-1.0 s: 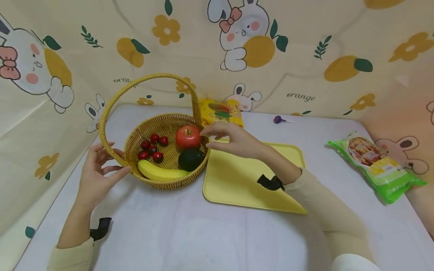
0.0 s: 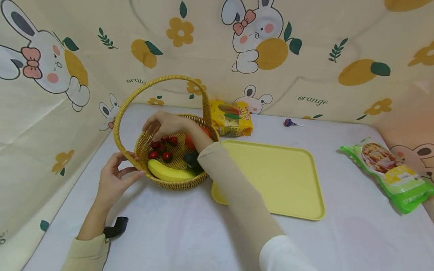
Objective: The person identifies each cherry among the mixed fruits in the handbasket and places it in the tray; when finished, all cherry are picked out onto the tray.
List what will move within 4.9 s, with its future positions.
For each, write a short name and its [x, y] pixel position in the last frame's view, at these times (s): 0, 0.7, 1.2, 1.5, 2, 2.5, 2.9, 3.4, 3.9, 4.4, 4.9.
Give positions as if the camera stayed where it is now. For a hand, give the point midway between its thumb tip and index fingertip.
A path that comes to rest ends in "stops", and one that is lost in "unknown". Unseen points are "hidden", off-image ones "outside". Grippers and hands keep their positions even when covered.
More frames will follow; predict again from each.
red cherry: [155, 144] hidden hidden hidden [237, 133] [230, 143] [231, 145] stops
right hand: [152, 136] [156, 147] [158, 150] [153, 143] [236, 136] [232, 146] [232, 148] [232, 144] [180, 133] [153, 147] [155, 155]

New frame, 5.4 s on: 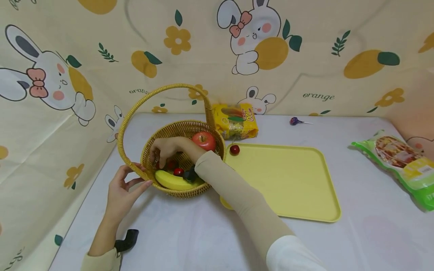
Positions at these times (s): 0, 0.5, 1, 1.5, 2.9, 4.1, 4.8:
red cherry: [159, 165] [154, 148] [237, 134] [249, 149] stops
dark red cherry: [173, 164] [173, 164] [173, 164] [173, 164] [173, 164] hidden [158, 148]
right hand: [161, 165] [156, 149] [238, 135] [251, 148] [203, 138] [167, 169] [161, 154]

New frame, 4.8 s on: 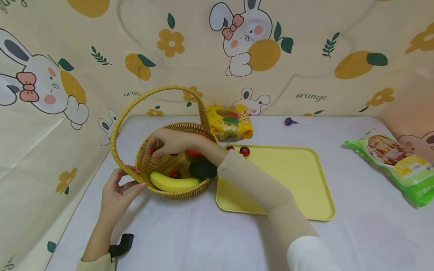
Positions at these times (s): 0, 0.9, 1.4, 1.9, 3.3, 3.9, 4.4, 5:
dark red cherry: [153, 151] [255, 136] [258, 145] [258, 152] stops
red cherry: [174, 175] [174, 175] [174, 175] [174, 175] [174, 175] [169, 168] [163, 161] [220, 154]
right hand: [155, 156] [255, 137] [258, 147] [259, 154] [160, 166] [174, 176] [167, 164] [221, 158]

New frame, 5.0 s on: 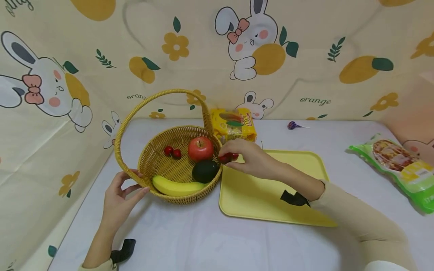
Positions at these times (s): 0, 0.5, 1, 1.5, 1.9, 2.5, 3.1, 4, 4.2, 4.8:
red cherry: [224, 158] [231, 169] [231, 171] [231, 174] [235, 175] stops
red cherry: [176, 154] [176, 154] [176, 154] [176, 154] [176, 154] [176, 154] [179, 154] [182, 170] [182, 170] [184, 180]
right hand: [225, 161] [234, 170] [234, 172] [236, 176] [216, 149] [158, 152] [169, 152] [166, 142] [173, 164] [180, 179]

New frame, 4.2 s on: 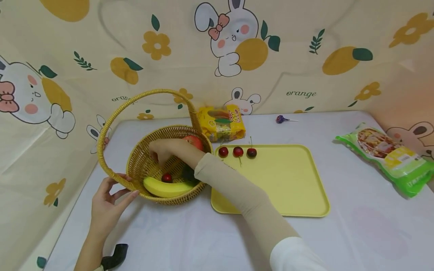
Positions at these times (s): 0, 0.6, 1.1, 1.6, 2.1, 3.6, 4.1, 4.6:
red cherry: [167, 178] [168, 180] [163, 176] [175, 153] [235, 163] hidden [240, 170] [240, 170]
right hand: [162, 165] [170, 180] [165, 177] [176, 154] [235, 163] [170, 146] [144, 150] [153, 158]

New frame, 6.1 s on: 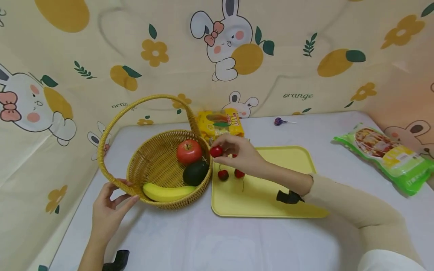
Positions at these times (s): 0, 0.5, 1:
red cherry: [216, 151] [252, 158] [253, 174]
right hand: [216, 154] [253, 161] [254, 175]

